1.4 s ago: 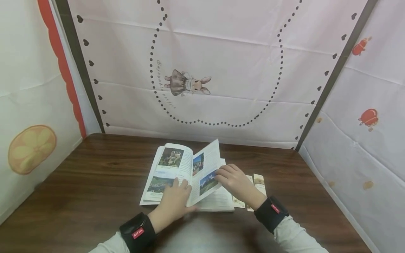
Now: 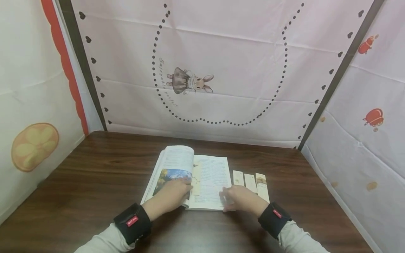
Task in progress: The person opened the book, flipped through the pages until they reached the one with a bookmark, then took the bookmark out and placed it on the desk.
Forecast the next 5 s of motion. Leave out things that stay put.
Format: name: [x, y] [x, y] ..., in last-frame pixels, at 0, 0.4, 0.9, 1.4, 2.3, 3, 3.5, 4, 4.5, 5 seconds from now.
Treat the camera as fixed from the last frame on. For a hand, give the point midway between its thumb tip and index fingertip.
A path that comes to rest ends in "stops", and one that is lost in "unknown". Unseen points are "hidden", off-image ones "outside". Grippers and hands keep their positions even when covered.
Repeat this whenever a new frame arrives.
cream paper bookmark: [197, 180] [197, 180] [197, 180] [197, 179] [259, 190] stops
left hand: [183, 189] [180, 192] [177, 194] [180, 191] [182, 189] [182, 190] [181, 190] [188, 196] [184, 186] [172, 168]
right hand: [213, 202] [209, 188] [195, 175] [192, 177] [255, 189] [216, 194] [216, 198] [211, 181] [212, 174] [218, 198]

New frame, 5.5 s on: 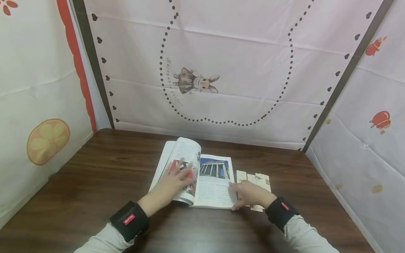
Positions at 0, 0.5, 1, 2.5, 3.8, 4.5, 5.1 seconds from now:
left hand: [180, 180] [183, 189] [186, 192] [176, 169] [189, 190] [192, 192] [183, 165]
right hand: [222, 196] [222, 196] [222, 187] [222, 197] [227, 189] [221, 176] [224, 189]

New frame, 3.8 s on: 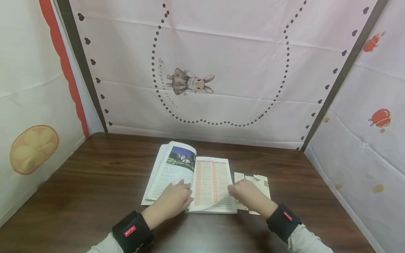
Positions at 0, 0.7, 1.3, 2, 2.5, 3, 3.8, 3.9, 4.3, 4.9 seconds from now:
left hand: [185, 195] [188, 197] [177, 169] [181, 194] [181, 190] [184, 194] [187, 195] [187, 193] [179, 178] [180, 197]
right hand: [224, 193] [218, 180] [221, 193] [219, 200] [220, 201] [225, 194] [214, 182] [215, 181] [216, 195] [216, 202]

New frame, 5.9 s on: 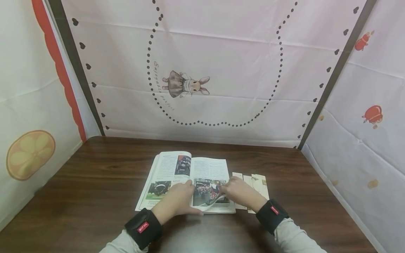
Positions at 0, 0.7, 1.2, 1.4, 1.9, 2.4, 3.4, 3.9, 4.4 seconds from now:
cream bookmark with ink drawing: hidden hidden [195, 184] [195, 184] [195, 184] [194, 184] [242, 186] [245, 192] [246, 187]
left hand: [190, 201] [186, 191] [173, 170] [173, 172] [175, 187] stops
right hand: [214, 193] [213, 175] [213, 199] [213, 200] [212, 200] [191, 181] [239, 187] [242, 191] [211, 200]

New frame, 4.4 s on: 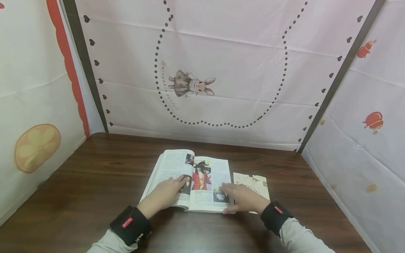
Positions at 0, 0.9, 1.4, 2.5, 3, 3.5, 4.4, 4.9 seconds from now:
left hand: [176, 185] [183, 192] [187, 193] [180, 184] [180, 188] [183, 192] [185, 188] [173, 168]
right hand: [213, 198] [217, 192] [205, 177] [216, 200] [216, 199] [216, 188] [215, 173] [217, 195]

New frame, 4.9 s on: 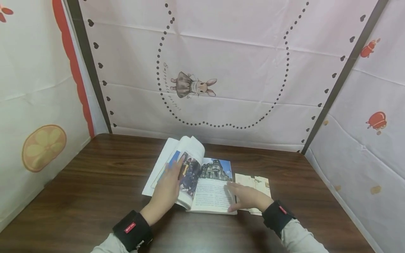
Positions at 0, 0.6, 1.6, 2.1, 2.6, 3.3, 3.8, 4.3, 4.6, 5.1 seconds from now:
left hand: [174, 168] [181, 192] [191, 198] [184, 191] [173, 173] [179, 179] [183, 187] [192, 195] [188, 193] [180, 181]
right hand: [218, 196] [218, 198] [214, 182] [209, 175] [215, 198] [216, 201] [217, 200] [212, 184] [208, 180] [213, 184]

